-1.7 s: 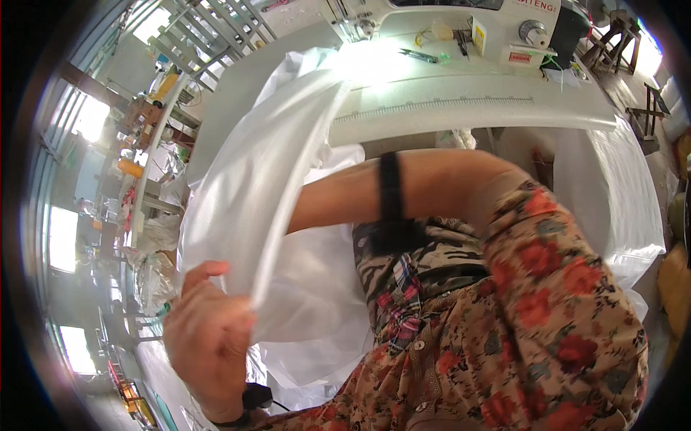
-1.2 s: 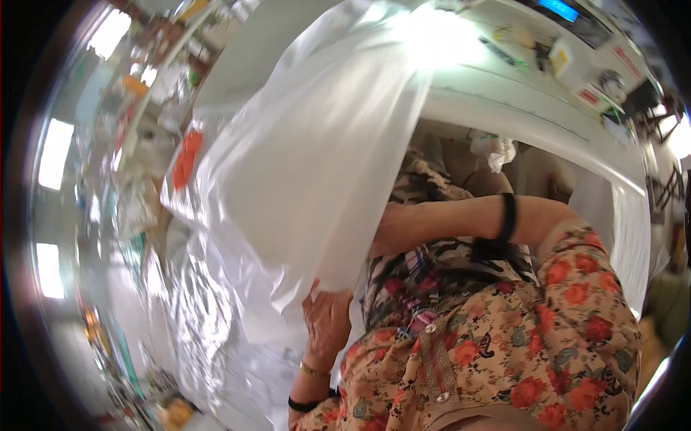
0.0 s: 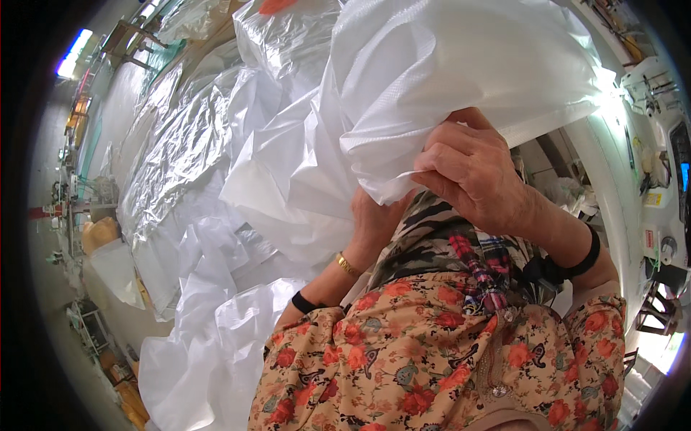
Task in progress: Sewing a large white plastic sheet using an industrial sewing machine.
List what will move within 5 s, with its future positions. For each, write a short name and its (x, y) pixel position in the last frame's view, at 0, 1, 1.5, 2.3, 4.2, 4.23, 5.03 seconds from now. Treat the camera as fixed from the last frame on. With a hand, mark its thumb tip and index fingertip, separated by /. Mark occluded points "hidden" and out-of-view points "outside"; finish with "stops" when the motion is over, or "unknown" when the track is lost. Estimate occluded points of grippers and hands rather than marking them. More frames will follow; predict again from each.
large white plastic sheet: (405, 97) (412, 90) (401, 95) (404, 103) (398, 113) stops
left hand: (408, 189)/(391, 171) (287, 192)/(288, 189) (363, 193)/(357, 179) (364, 184)/(376, 182) (357, 191)/(352, 191) (350, 191)/(346, 190) (380, 208)/(395, 183)
right hand: (417, 178)/(427, 168) (433, 192)/(440, 181) (432, 169)/(440, 168) (440, 186)/(446, 188) (429, 195)/(442, 187) (428, 195)/(440, 187) (424, 207)/(440, 195)

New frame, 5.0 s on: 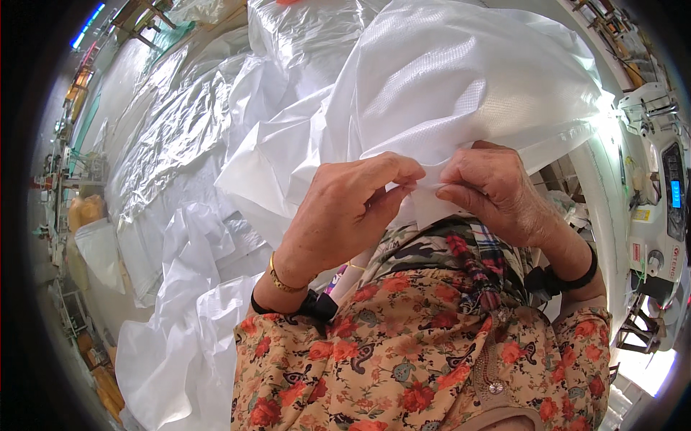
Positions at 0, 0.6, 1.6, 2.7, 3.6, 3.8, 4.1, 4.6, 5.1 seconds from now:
large white plastic sheet: (426, 102) (433, 101) (462, 112) (523, 116) (509, 105) (512, 107) (514, 112) (518, 105) (521, 102)
left hand: (396, 193)/(414, 169) (424, 207)/(427, 170) (446, 215)/(450, 211) (438, 239)/(461, 229) (427, 234)/(440, 230) (416, 234)/(436, 228) (408, 246)/(435, 238) (430, 250)/(450, 241) (456, 228)/(457, 230)
right hand: (439, 195)/(454, 187) (444, 178)/(453, 174) (459, 219)/(470, 214) (477, 229)/(497, 218) (552, 166)/(565, 163) (562, 155)/(578, 148) (578, 139)/(589, 127) (580, 133)/(589, 134) (581, 130)/(589, 131)

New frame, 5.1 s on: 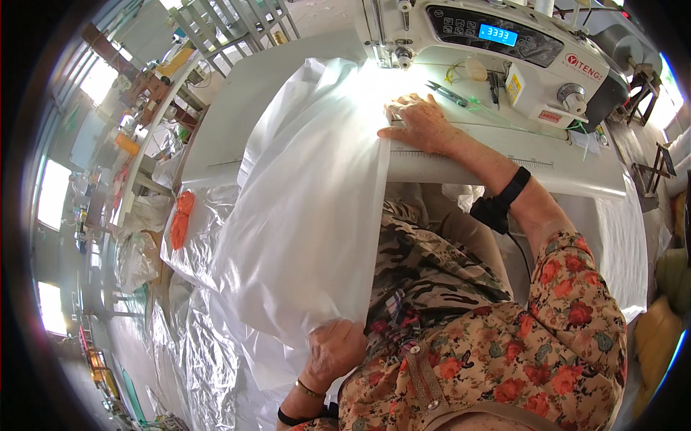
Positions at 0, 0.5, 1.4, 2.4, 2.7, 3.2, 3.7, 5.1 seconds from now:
large white plastic sheet: (304, 215) (301, 223) (306, 208) (305, 189) (309, 179) (313, 183) (308, 172) (303, 164)
left hand: (358, 334)/(355, 338) (366, 305)/(364, 292) (376, 299)/(381, 291) (378, 228)/(382, 216) (386, 230)/(381, 235) (390, 244)/(383, 247) (376, 212)/(376, 209) (384, 147)/(381, 149)
right hand: (380, 135)/(392, 116) (387, 123)/(390, 110) (389, 159)/(383, 135) (369, 202)/(367, 195) (357, 234)/(348, 225) (386, 150)/(393, 131) (385, 143)/(391, 119) (402, 124)/(395, 117)

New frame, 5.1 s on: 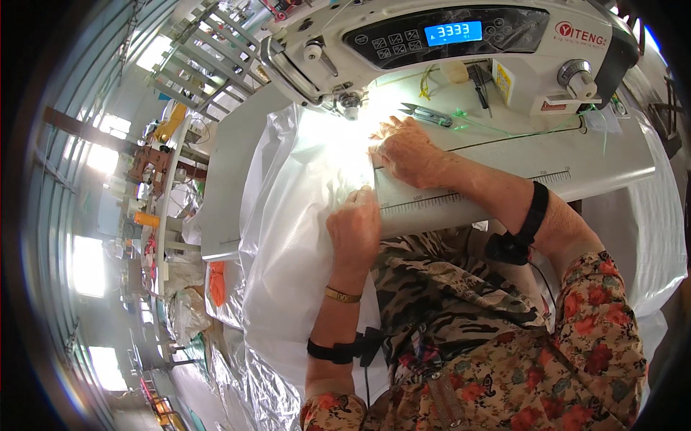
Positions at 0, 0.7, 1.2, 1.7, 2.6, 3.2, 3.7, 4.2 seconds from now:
large white plastic sheet: (297, 237) (297, 235) (290, 234) (286, 240) (288, 241) (288, 235) (287, 230) (331, 234)
left hand: (372, 199)/(370, 200) (372, 192)/(368, 194) (368, 188)/(368, 183) (362, 172)/(361, 168) (361, 169)/(362, 166) (360, 166)/(357, 161) (361, 165)/(357, 161) (295, 114)/(296, 117)

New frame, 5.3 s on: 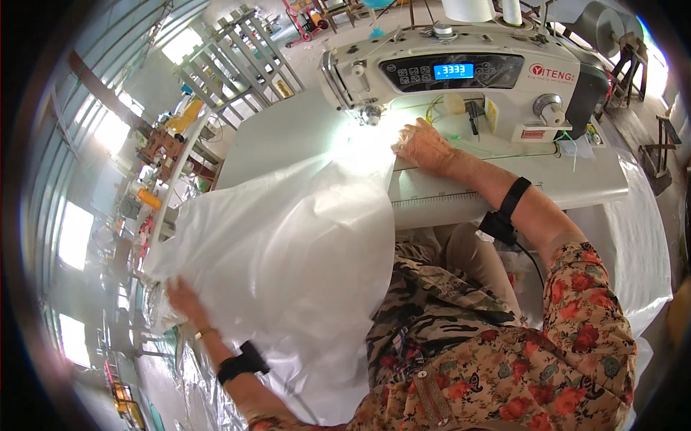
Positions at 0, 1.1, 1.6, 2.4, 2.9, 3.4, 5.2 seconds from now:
large white plastic sheet: (297, 259) (261, 258) (184, 260) (255, 264) (306, 278) (318, 272) (332, 260)
left hand: (177, 277)/(170, 276) (286, 377)/(264, 381) unknown
right hand: (396, 153)/(397, 149) (286, 305)/(282, 295) (256, 253)/(246, 238) (389, 249)/(359, 262) (400, 276)/(400, 278) (430, 267)/(437, 250) (362, 329)/(360, 312)

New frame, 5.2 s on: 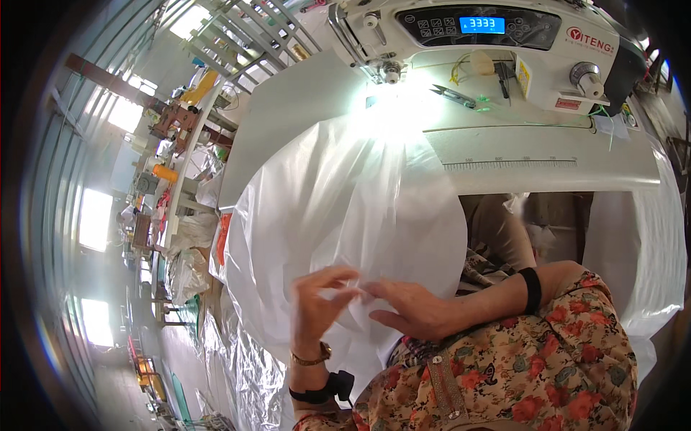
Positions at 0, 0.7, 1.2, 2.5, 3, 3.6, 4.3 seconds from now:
left hand: (359, 286)/(350, 271) (333, 246)/(334, 258) (368, 260)/(361, 259) (378, 263)/(372, 259) (377, 272)/(383, 270) (324, 242)/(325, 249) (406, 257)/(405, 259)
right hand: (372, 313)/(370, 294) (391, 228)/(391, 225) (407, 240)/(393, 254) (394, 269)/(399, 270) (386, 292)/(391, 283) (445, 239)/(461, 226) (417, 301)/(425, 294)

